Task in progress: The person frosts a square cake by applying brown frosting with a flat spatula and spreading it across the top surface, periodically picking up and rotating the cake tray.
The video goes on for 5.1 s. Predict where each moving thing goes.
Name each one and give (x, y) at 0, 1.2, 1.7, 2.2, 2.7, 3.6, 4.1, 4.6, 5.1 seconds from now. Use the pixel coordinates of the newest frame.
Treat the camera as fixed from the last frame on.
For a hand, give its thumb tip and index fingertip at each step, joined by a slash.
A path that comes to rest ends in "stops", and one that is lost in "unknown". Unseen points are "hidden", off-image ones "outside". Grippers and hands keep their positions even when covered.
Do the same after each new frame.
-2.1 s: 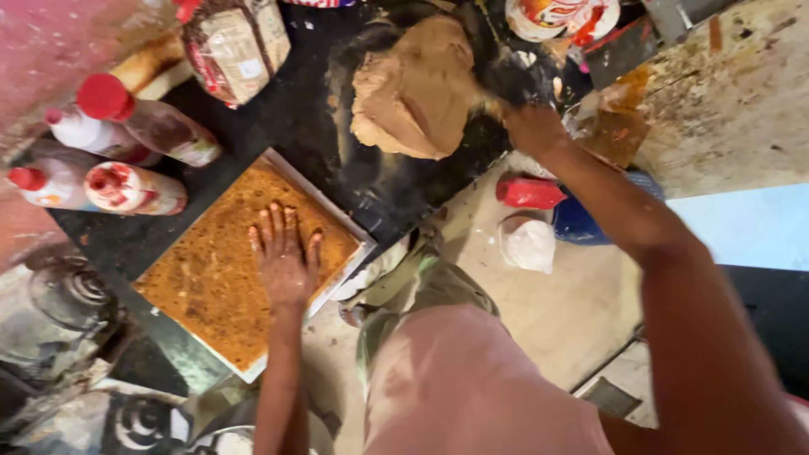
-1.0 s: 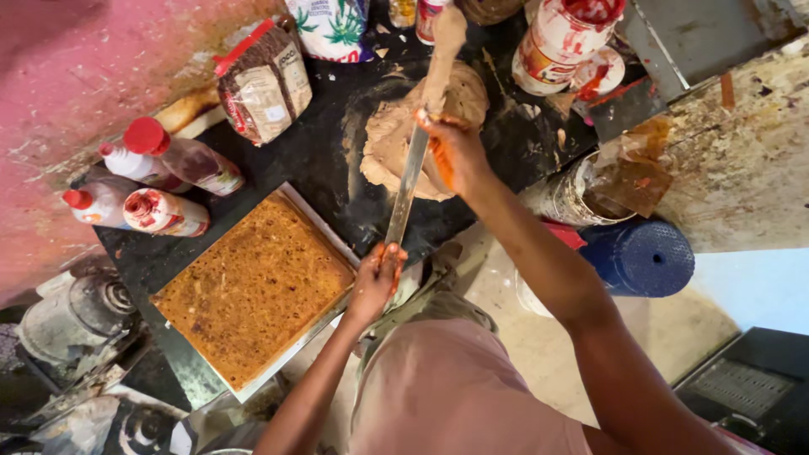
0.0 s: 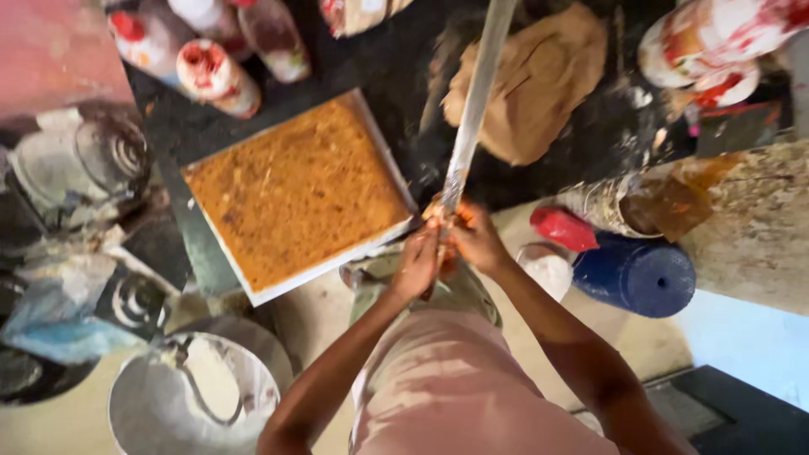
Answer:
long flat knife with wooden handle: (463, 152) (398, 191) (395, 187) (399, 210) (402, 218) (384, 231) (386, 235) (361, 246) (345, 260)
left hand: (436, 229)/(452, 243) (362, 165)/(342, 136) (360, 164)/(344, 135) (360, 166)/(344, 139) (356, 160)/(326, 135) (358, 159)/(333, 135) (318, 180)/(277, 153) (315, 180)/(276, 154) (308, 188)/(269, 161)
right hand: (444, 214)/(438, 208) (422, 237)/(410, 213) (417, 241)/(409, 213) (427, 260)/(418, 233) (433, 264)/(421, 248) (414, 266)/(402, 254) (421, 270)/(408, 260) (398, 276)/(382, 260) (368, 281)/(357, 268)

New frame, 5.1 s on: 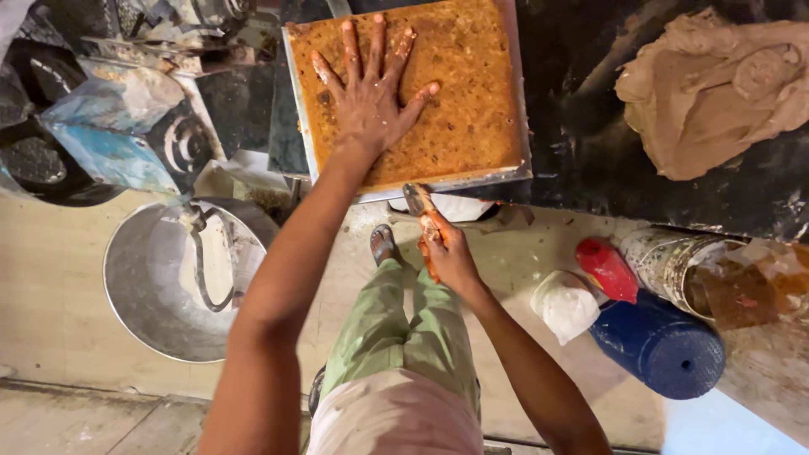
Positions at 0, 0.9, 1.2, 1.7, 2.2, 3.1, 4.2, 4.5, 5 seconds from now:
long flat knife with wooden handle: (412, 193) (375, 199) (372, 194) (352, 200) (305, 160) (656, 63) stops
browned top layer of sponge cake: (407, 95) (407, 95) (407, 95) (407, 95) (407, 95) (413, 67) (557, 137) outside outside
left hand: (432, 89)/(403, 34) (383, 86)/(344, 32) (330, 97)/(280, 61) (311, 93)/(265, 61) (236, 114)/(238, 79) (340, 72)/(312, 51) (458, 115)/(463, 71) outside outside
right hand: (423, 228)/(418, 208) (401, 238)/(394, 207) (401, 246)/(398, 218) (384, 259)/(370, 240) (364, 261)/(354, 233) (511, 105)/(534, 66) (643, 157)/(648, 122) outside outside

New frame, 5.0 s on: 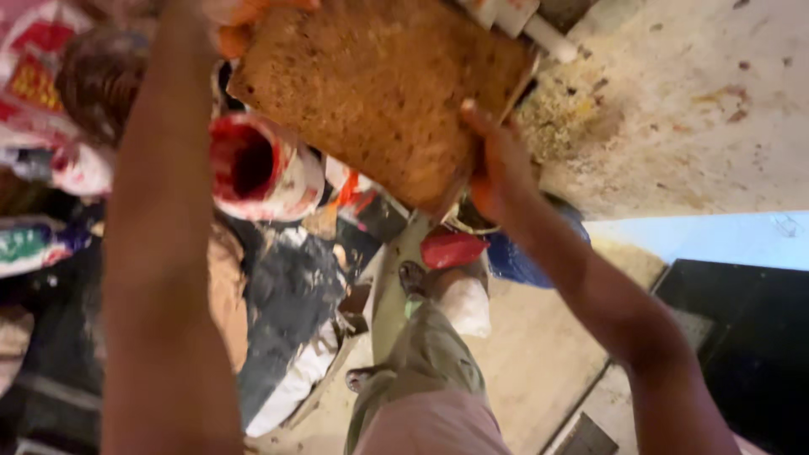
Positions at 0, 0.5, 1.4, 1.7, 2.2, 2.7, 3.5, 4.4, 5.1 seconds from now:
long flat knife with wooden handle: (61, 394) (61, 394) outside (120, 382) (274, 354) (249, 409) (239, 399) outside outside
browned top layer of sponge cake: (379, 88) (367, 106) (225, 265) (225, 265) (225, 265) (225, 265) hidden hidden hidden
right hand: (467, 102)/(472, 88) (446, 158)/(433, 149) outside/(142, 445) (180, 374)/(159, 358) (321, 358)/(315, 350) (301, 395)/(286, 383) (288, 400)/(270, 385) (237, 445)/(212, 429) outside

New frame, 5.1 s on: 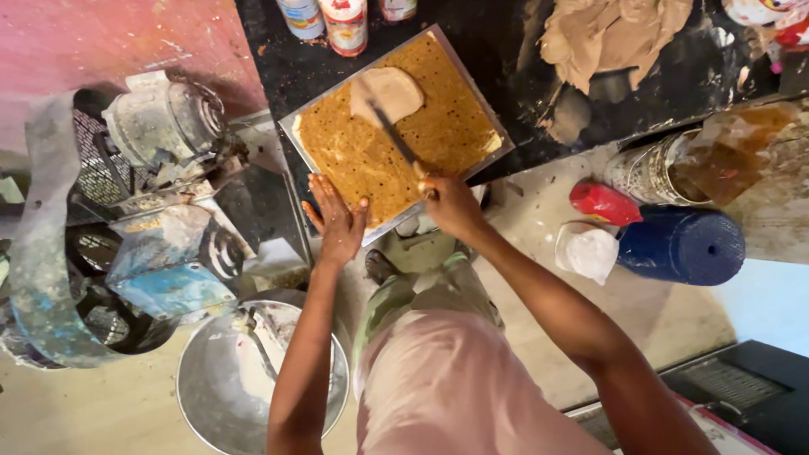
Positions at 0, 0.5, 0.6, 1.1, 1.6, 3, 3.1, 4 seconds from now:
long flat knife with wooden handle: (412, 158) (442, 157) (465, 144) (450, 140) (373, 181) (407, 167) (417, 155) (501, 112)
right hand: (428, 198)/(421, 184) (446, 177)/(424, 152) (467, 164)/(447, 137) (464, 166)/(455, 158) (398, 203)/(387, 190) (430, 199)/(423, 190) (430, 189)/(421, 175) (510, 135)/(494, 117)

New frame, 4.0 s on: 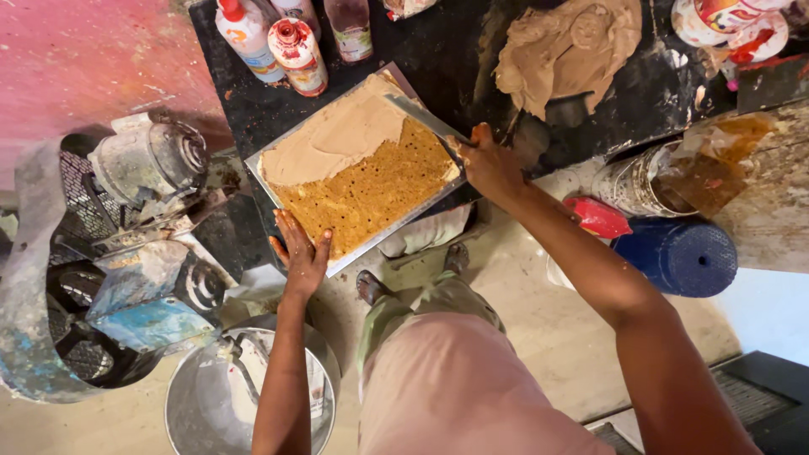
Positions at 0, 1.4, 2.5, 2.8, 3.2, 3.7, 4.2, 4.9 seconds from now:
long flat knife with wooden handle: (458, 139) (596, 142) (428, 217) (432, 197) (449, 188) (542, 142) (549, 183) (432, 211)
left hand: (328, 234)/(285, 212) (286, 232)/(272, 210) (298, 228)/(284, 210) (300, 221)/(282, 205) (304, 215)/(281, 199) (299, 218)/(282, 202) (296, 231)/(278, 214) (300, 226)/(280, 209)
right hand: (469, 161)/(452, 144) (608, 173)/(602, 134) (450, 243)/(430, 222) (441, 217)/(426, 201) (456, 214)/(451, 209) (547, 183)/(541, 168) (570, 200)/(556, 182) (457, 235)/(444, 224)

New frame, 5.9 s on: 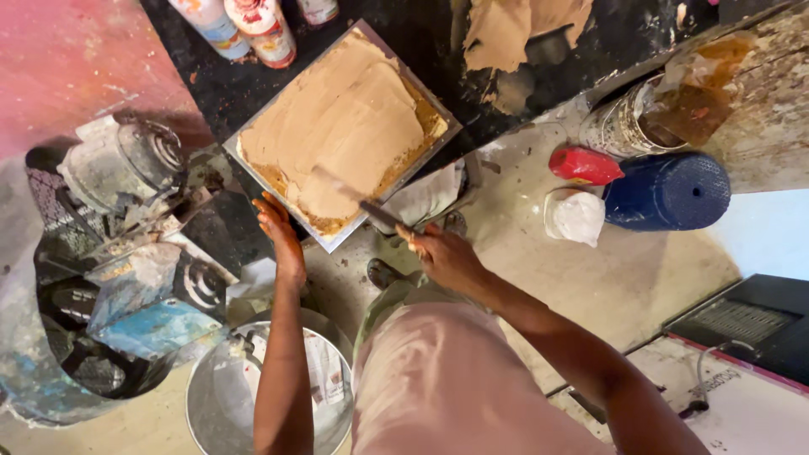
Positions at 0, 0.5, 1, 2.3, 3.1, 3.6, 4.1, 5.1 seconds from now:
long flat knife with wooden handle: (394, 225) (448, 184) (572, 81) (427, 180) (339, 202) (391, 208) (399, 197) (538, 119)
left hand: (265, 217)/(258, 198) (263, 219)/(253, 197) (257, 228)/(246, 208) (269, 206)/(256, 189) (252, 222)/(245, 203) (237, 240)/(235, 210) (222, 262)/(232, 223) (229, 254)/(226, 226)
right hand: (426, 252)/(417, 243) (470, 215)/(458, 200) (583, 119)/(575, 109) (451, 214)/(441, 205) (364, 227)/(345, 208) (416, 232)/(406, 225) (426, 228)/(409, 215) (557, 142)/(548, 137)

